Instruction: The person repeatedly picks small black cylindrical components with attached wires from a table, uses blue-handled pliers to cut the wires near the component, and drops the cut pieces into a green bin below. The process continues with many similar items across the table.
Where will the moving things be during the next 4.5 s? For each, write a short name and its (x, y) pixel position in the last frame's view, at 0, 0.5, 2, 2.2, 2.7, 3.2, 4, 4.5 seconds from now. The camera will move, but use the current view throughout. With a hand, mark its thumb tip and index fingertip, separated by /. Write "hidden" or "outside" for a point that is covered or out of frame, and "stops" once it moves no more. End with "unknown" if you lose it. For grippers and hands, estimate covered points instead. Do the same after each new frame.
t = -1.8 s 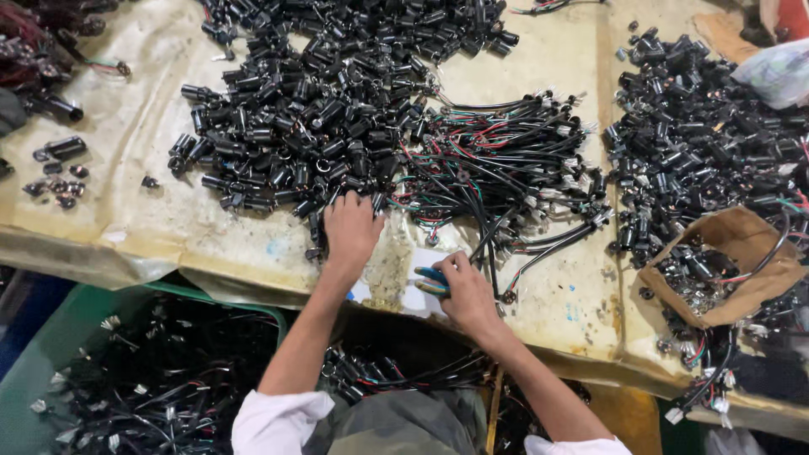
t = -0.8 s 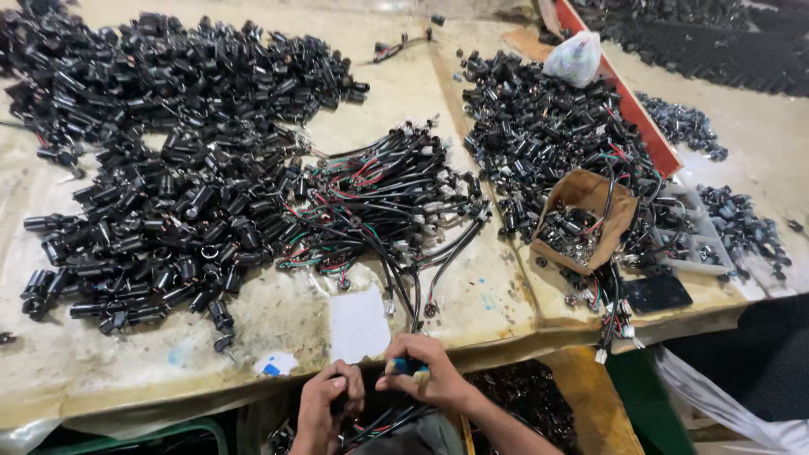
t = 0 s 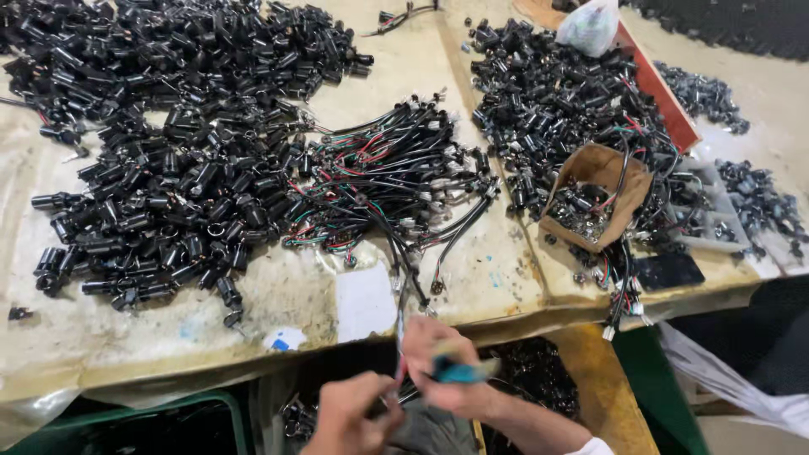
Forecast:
blue-handled pliers: (456, 369) (481, 362) (366, 291) (392, 266) (374, 313) (432, 216) (362, 309) (365, 322)
black cylindrical component: (377, 407) (394, 408) hidden hidden hidden hidden hidden hidden
black cable with connector: (402, 322) (427, 324) hidden hidden hidden hidden hidden hidden
black cylindrical component: hidden hidden hidden hidden hidden (330, 344) (290, 275) (334, 356)
black cable with connector: hidden hidden hidden hidden (382, 237) (404, 182) (362, 240) (355, 248)
left hand: (398, 404)/(392, 381) (409, 425)/(404, 406) (320, 299)/(316, 281) (277, 245)/(256, 232) (283, 286)/(262, 276) (345, 347)/(338, 327) (314, 271)/(289, 259) (366, 357)/(347, 343)
right hand: (399, 372)/(420, 368) (474, 372)/(451, 374) (383, 297)/(379, 281) (371, 269)/(375, 265) (361, 314)/(376, 301) (402, 216)/(412, 214) (363, 317)/(362, 298) (364, 338)/(363, 310)

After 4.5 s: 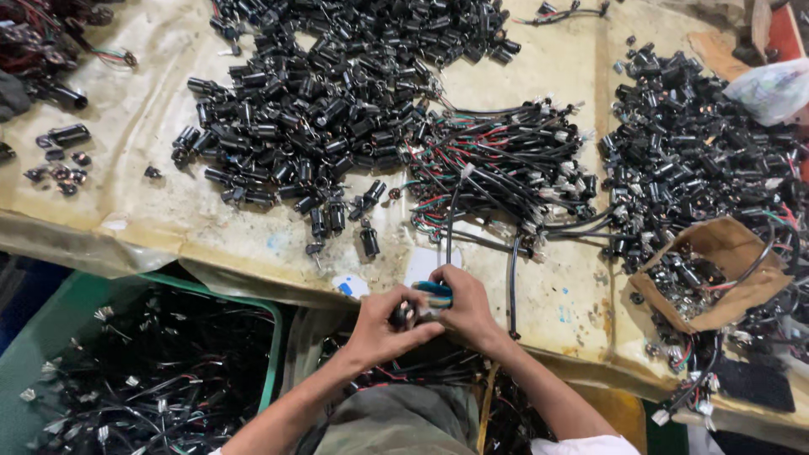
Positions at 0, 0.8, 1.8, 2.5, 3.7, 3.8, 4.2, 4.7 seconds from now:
blue-handled pliers: (435, 294) (498, 348) (471, 344) (541, 340) (424, 295) (434, 298) (455, 334) (500, 376)
black cylindrical component: (404, 315) (418, 323) (417, 360) (417, 399) hidden hidden hidden hidden
black cable with connector: (451, 221) (468, 285) (423, 300) (451, 346) hidden hidden hidden hidden
black cylindrical component: (373, 193) (373, 193) (373, 193) (373, 193) (403, 256) (414, 273) (405, 338) (433, 374)
black cable with connector: hidden hidden hidden hidden (469, 242) (467, 249) (464, 277) (466, 369)
left hand: (434, 329)/(420, 309) (425, 328)/(431, 321) (434, 373)/(420, 358) (426, 421)/(424, 400) (418, 268)/(408, 242) (424, 287)/(413, 260) (406, 329)/(415, 339) (448, 394)/(446, 373)
right hand: (429, 309)/(437, 283) (461, 348)/(474, 338) (428, 349)/(448, 343) (533, 365)/(508, 359) (421, 300)/(431, 281) (423, 302)/(434, 286) (437, 338)/(448, 326) (478, 369)/(477, 358)

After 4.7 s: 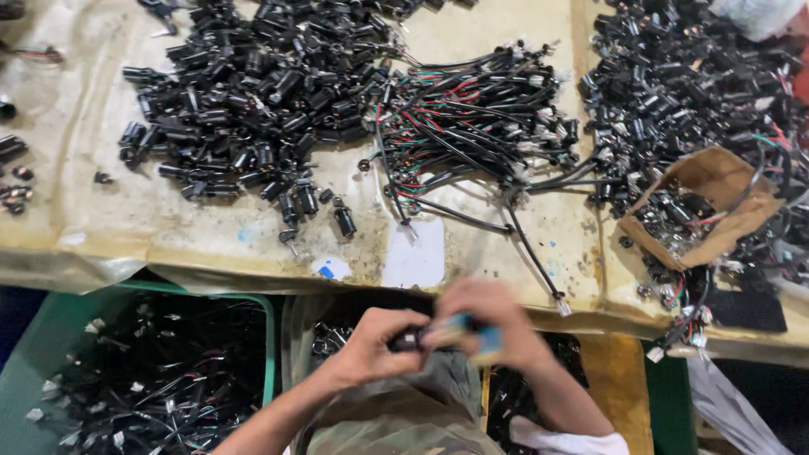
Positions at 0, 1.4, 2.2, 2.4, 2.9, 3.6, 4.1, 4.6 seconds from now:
blue-handled pliers: (473, 335) (392, 173) (420, 151) (440, 183) (459, 215) (466, 202) stops
black cable with connector: (440, 331) (385, 347) hidden hidden hidden hidden hidden hidden
left hand: (425, 357)/(422, 337) (368, 355)/(379, 343) (398, 92)/(384, 94) (386, 43)/(369, 5) (382, 149)/(379, 118) (349, 88)/(350, 74) (374, 18)/outside (322, 73)/(325, 68)
right hand: (451, 331)/(448, 320) (406, 187)/(410, 166) (427, 160)/(434, 129) (437, 182)/(445, 163) (452, 208)/(462, 197) (453, 193)/(468, 185) stops

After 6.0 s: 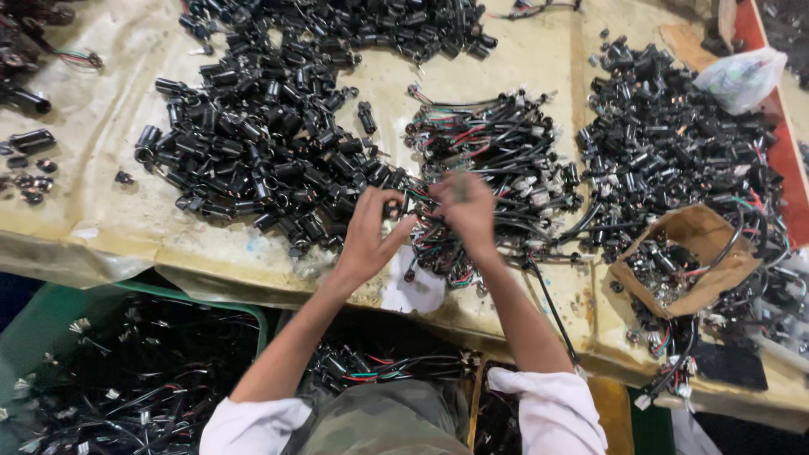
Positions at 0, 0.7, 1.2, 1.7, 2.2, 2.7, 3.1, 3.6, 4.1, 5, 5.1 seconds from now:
blue-handled pliers: (458, 190) (422, 290) (430, 294) (431, 295) (428, 299) (467, 299) (436, 329) (514, 367) (477, 248) (457, 302) (456, 299)
black cylindrical component: (393, 209) (379, 212) (390, 243) (374, 253) (425, 353) (408, 334) (397, 351) (430, 416) (342, 370) hidden hidden
black cable with connector: hidden hidden hidden (470, 229) (470, 229) (478, 229) (426, 278) (456, 321) (407, 406) hidden hidden
left hand: (408, 221)/(399, 204) (394, 220)/(391, 195) (390, 235)/(400, 246) (392, 270)/(391, 246) (437, 369)/(446, 351) (423, 345)/(431, 331) (416, 377)/(419, 357) (450, 427)/(431, 410) (373, 397)/(388, 385) (414, 402)/(430, 392) (415, 407)/(441, 402)
right hand: (437, 186)/(449, 171) (431, 304)/(424, 273) (439, 296)/(425, 266) (434, 293)/(431, 277) (425, 303)/(426, 284) (440, 305)/(454, 297) (397, 345)/(411, 326) (516, 380)/(485, 397) (469, 247)/(484, 242) (446, 304)/(451, 289) (447, 305)/(451, 289)

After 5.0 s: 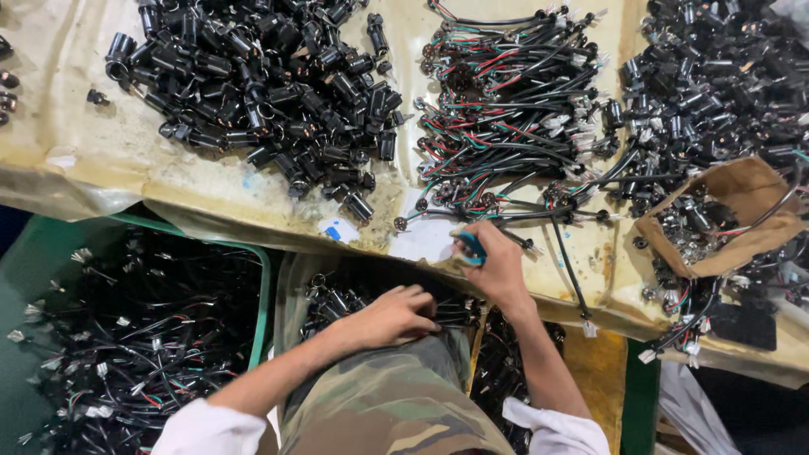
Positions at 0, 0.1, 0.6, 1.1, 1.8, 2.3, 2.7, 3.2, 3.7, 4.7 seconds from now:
blue-handled pliers: (469, 248) (468, 244) (471, 244) (474, 245) (430, 253) (429, 235) (435, 243) (546, 293) (452, 288) (549, 205)
black cylindrical component: hidden hidden hidden hidden hidden (392, 138) (408, 210) (415, 290) (405, 296) (395, 275)
black cable with connector: hidden hidden hidden hidden hidden (505, 232) (503, 232) (511, 235) (463, 238) (463, 260)
left hand: (416, 341)/(433, 332) (416, 343)/(442, 340) (426, 359)/(451, 356) (427, 345)/(435, 347) (415, 182)/(400, 160) (405, 161)/(395, 134) (418, 233)/(425, 201) (427, 309)/(440, 289) (421, 311)/(424, 292) (426, 295)/(452, 260)
right hand: (457, 248)/(464, 234) (457, 249)/(463, 233) (459, 245)/(466, 235) (461, 247)/(470, 240) (423, 252)/(437, 243) (431, 253)/(441, 227) (425, 244)/(438, 234) (478, 278)/(492, 270) (419, 294)/(437, 278) (545, 208)/(552, 197)

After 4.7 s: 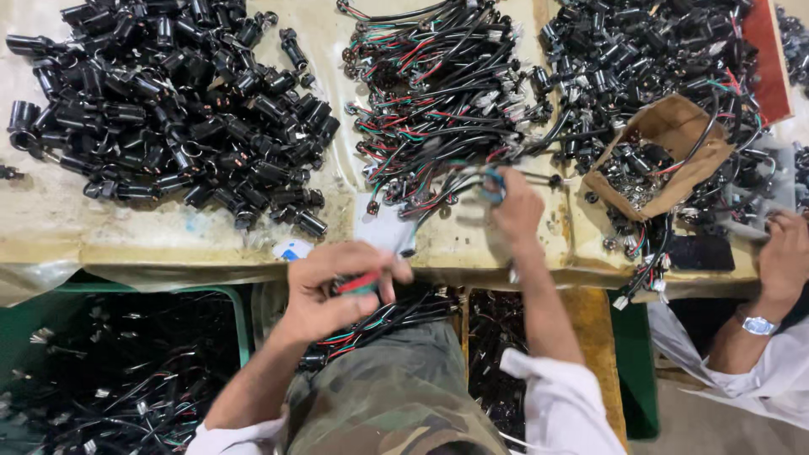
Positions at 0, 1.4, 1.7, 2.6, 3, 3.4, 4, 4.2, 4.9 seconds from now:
blue-handled pliers: (493, 185) (429, 230) (405, 231) (371, 250) (371, 251) (387, 248) (453, 311) (415, 312) (482, 347)
black cylindrical component: hidden hidden hidden (340, 231) (331, 245) (330, 237) (385, 312) (385, 336) (400, 349)
black cable with connector: (389, 226) (389, 226) (378, 218) (386, 211) (384, 228) (381, 250) (372, 322) (339, 251) (402, 255)
left hand: (371, 298)/(388, 258) (306, 233)/(297, 210) (322, 162)/(308, 142) (356, 244)/(349, 221) (330, 250)/(347, 250) (339, 252)/(336, 230) (393, 332)/(409, 293) (400, 352)/(397, 334) (429, 357)/(412, 343)
right hand: (490, 188)/(494, 177) (420, 230)/(423, 209) (391, 223)/(397, 213) (380, 255)/(373, 233) (379, 258)/(372, 239) (384, 257)/(384, 239) (421, 317)/(426, 298) (396, 329)/(391, 308) (469, 363)/(446, 354)

